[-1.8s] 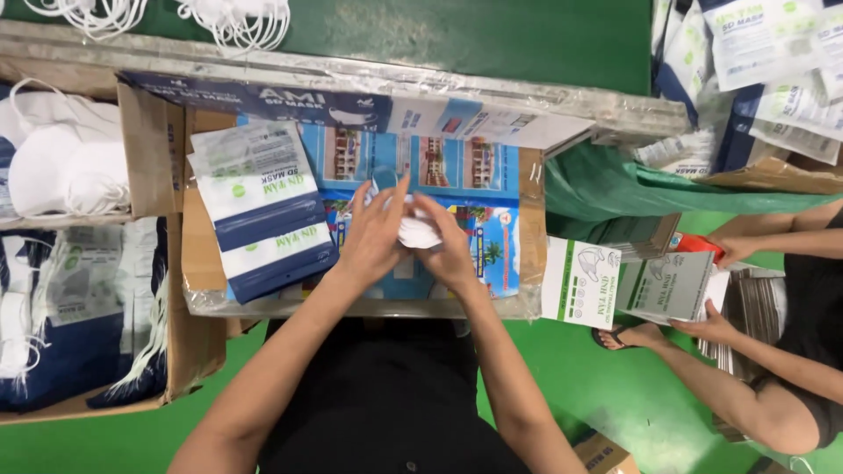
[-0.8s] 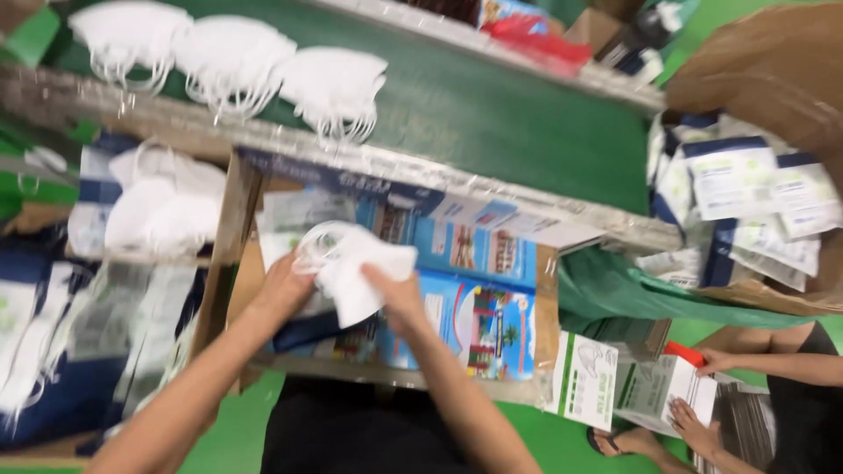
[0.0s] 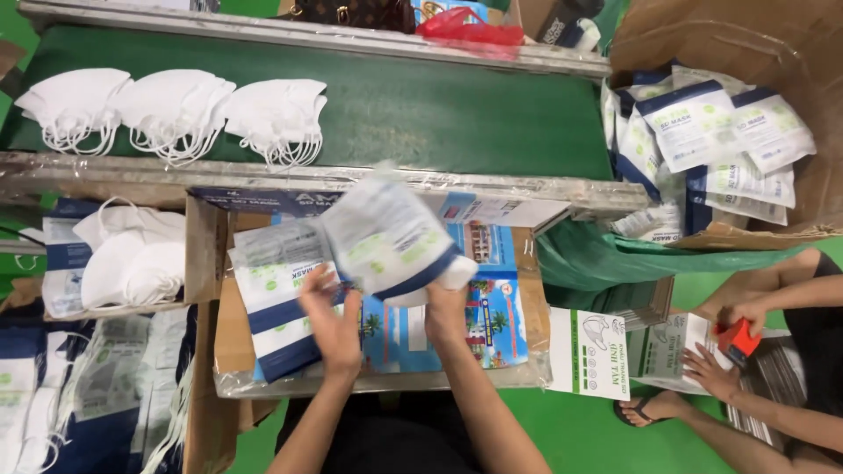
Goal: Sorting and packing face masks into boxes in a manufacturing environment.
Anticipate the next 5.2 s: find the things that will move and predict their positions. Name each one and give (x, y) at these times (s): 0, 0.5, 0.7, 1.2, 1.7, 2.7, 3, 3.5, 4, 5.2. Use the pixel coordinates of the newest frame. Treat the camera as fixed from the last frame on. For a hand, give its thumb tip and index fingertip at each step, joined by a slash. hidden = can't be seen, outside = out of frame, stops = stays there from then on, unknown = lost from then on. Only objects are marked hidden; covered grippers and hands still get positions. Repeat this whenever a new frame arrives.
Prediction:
stack of white masks: (441, 274) (433, 241) (432, 281) hidden hidden hidden hidden hidden hidden hidden
stack of white masks: (277, 116) (277, 116) (277, 116) (277, 116) (277, 116) (403, 250) (430, 293) (431, 313) (339, 286) (440, 250)
white and navy mask pouch: (391, 240) (377, 251) (401, 280) (419, 317) (559, 178) hidden hidden hidden hidden hidden
white and navy mask pouch: (283, 276) (283, 276) (283, 276) (283, 276) (283, 276) (283, 276) (283, 276) (283, 276) (277, 263) (386, 234)
left hand: (367, 293)/(346, 274) (430, 322)/(432, 302) (390, 296)/(385, 267) (381, 288)/(375, 291) (341, 345)/(304, 282) (382, 251)/(386, 217) (425, 304)/(416, 248) (390, 305)/(393, 291) (312, 294)/(315, 285) (422, 330)/(428, 310)
right hand: (415, 274)/(423, 254) (423, 265)/(423, 250) (429, 290)/(425, 279) (456, 278)/(452, 253) (516, 219)/(503, 204) (430, 256)/(431, 210) (427, 300)/(433, 257) (428, 307)/(419, 288) (340, 286)/(346, 272) (427, 273)/(428, 254)

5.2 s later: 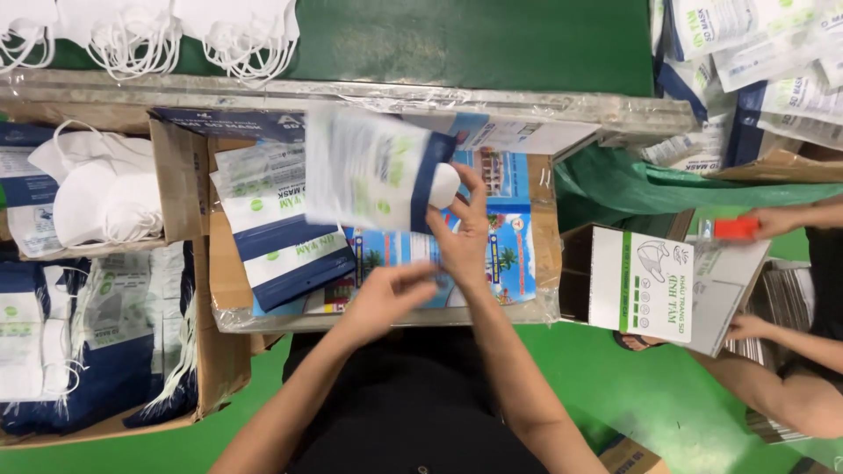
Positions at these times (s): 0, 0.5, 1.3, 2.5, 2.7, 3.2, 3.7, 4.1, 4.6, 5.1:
stack of white masks: (241, 32) (241, 32) (241, 32) (432, 224) (426, 221) (382, 184) (345, 210) (454, 212) (447, 171) hidden
white and navy mask pouch: (379, 171) (400, 232) (680, 93) hidden hidden hidden hidden hidden hidden hidden
white and navy mask pouch: (270, 204) (270, 204) (270, 204) (270, 204) (270, 204) (272, 184) (282, 187) (381, 169) (383, 168) (389, 228)
left hand: (421, 277)/(428, 255) (385, 226)/(389, 215) (340, 207)/(339, 196) (427, 251)/(421, 189) (422, 237)/(411, 185) (286, 225)/(286, 212) (327, 225)/(318, 208) (360, 229)/(339, 213) (428, 255)/(432, 238) (370, 220)/(365, 211)
right hand: (427, 215)/(428, 194) (445, 228)/(437, 228) (464, 85)/(454, 71) (426, 249)/(443, 185) (429, 245)/(433, 201) (395, 191)/(400, 177) (357, 214)/(358, 202) (425, 212)/(437, 185) (451, 196)/(448, 184) (440, 231)/(426, 224)

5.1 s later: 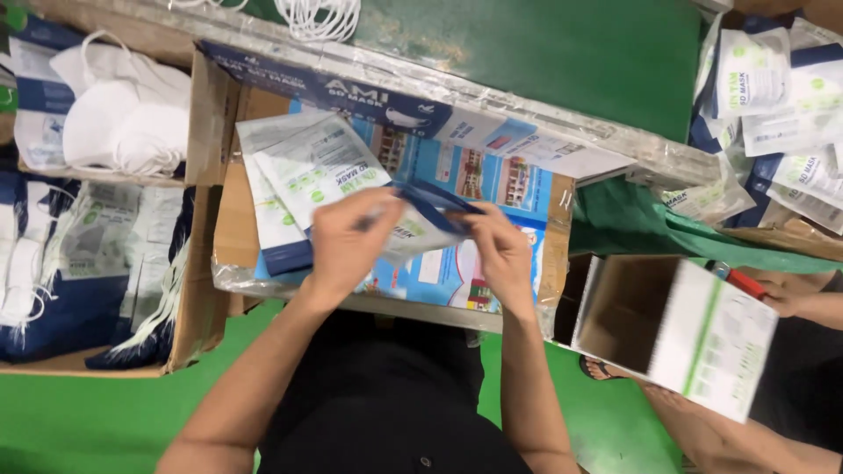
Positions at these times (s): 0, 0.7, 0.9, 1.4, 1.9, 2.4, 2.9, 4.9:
stack of white masks: (317, 17) (317, 17) (317, 17) outside (460, 227) (451, 229) (363, 194) hidden
white and navy mask pouch: (424, 221) (734, 78) (768, 30) hidden hidden hidden hidden hidden
white and navy mask pouch: (323, 171) (323, 171) (323, 171) (323, 171) (323, 171) (323, 171) (279, 165) hidden
left hand: (406, 209)/(402, 200) (389, 215)/(383, 182) (359, 218)/(360, 182) (364, 130)/(328, 49) (443, 242)/(453, 183) (423, 232)/(434, 207) (320, 217)/(324, 209) unknown
right hand: (461, 232)/(449, 223) (602, 150)/(585, 126) outside outside (447, 233)/(471, 187) (448, 241)/(452, 219) (384, 205)/(388, 186) (500, 326)/(508, 304)

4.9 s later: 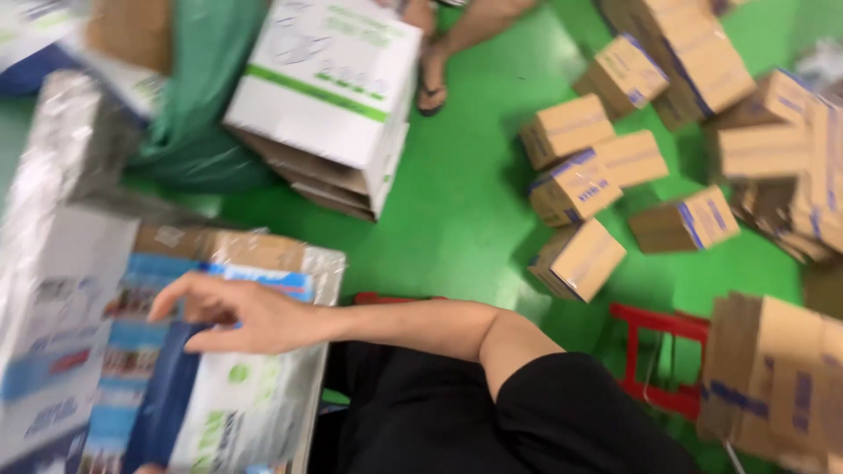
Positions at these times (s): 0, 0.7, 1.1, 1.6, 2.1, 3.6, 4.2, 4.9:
right hand: (189, 360)/(162, 341) outside outside outside (144, 440)/(47, 451) outside/(45, 462) outside outside

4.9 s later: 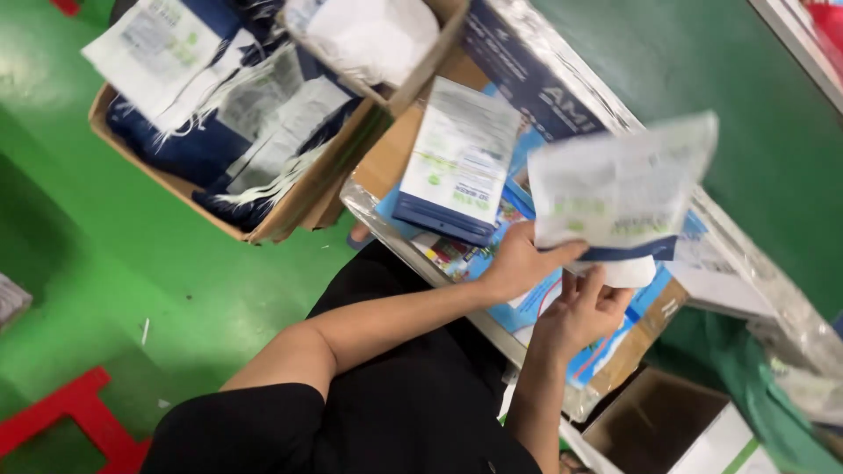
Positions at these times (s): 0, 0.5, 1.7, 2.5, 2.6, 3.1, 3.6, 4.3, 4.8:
stack of white masks: (619, 269) (634, 260) hidden hidden hidden hidden hidden hidden hidden
white and navy mask pouch: (619, 195) (584, 209) (572, 245) hidden hidden hidden hidden hidden hidden
bundle of mask pouches: (283, 178) (283, 178) (283, 178) (287, 168) (276, 168) (248, 164) (133, 121) (180, 202) (246, 191)
bundle of mask pouches: hidden hidden hidden hidden hidden (246, 85) (282, 112) (281, 90) (260, 125)
left hand: (579, 246)/(584, 228) (555, 307)/(576, 294) (554, 228)/(549, 215) (306, 189)/(291, 166) (296, 182)/(280, 161) (260, 179)/(256, 155) (145, 173)/(112, 156) (191, 232)/(178, 223) (257, 218)/(275, 186)
right hand: (598, 263)/(606, 249) (625, 267)/(638, 251) (618, 258)/(668, 224) (729, 231)/(715, 227) (639, 199)/(631, 192) (314, 122)/(274, 83) (337, 129)/(327, 128) (317, 106)/(315, 94) (314, 124)/(311, 111)

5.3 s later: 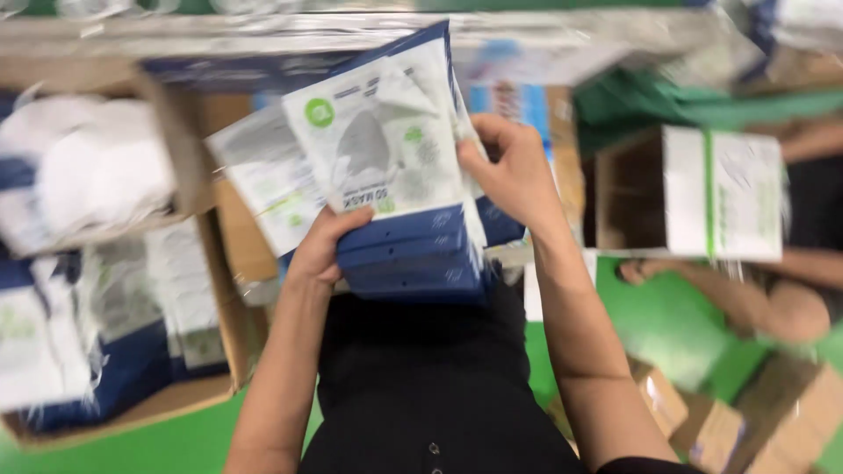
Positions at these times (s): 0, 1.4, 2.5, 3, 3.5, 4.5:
stack of white masks: (21, 5) (21, 5) (21, 5) (21, 5) outside outside
small pile of mask pouches: (270, 178) (282, 200) (515, 182) outside outside outside
bundle of mask pouches: (389, 171) (449, 197) (530, 156) outside outside outside
bundle of mask pouches: (454, 198) (432, 213) (525, 169) outside outside outside
left hand: (366, 215)/(371, 190) (264, 230)/(218, 224) (514, 132)/(498, 101) outside (350, 5)/outside (150, 226)/(154, 211)
right hand: (459, 149)/(450, 139) (483, 199)/(473, 180) (576, 167)/(565, 147) outside outside (185, 190)/(171, 148)

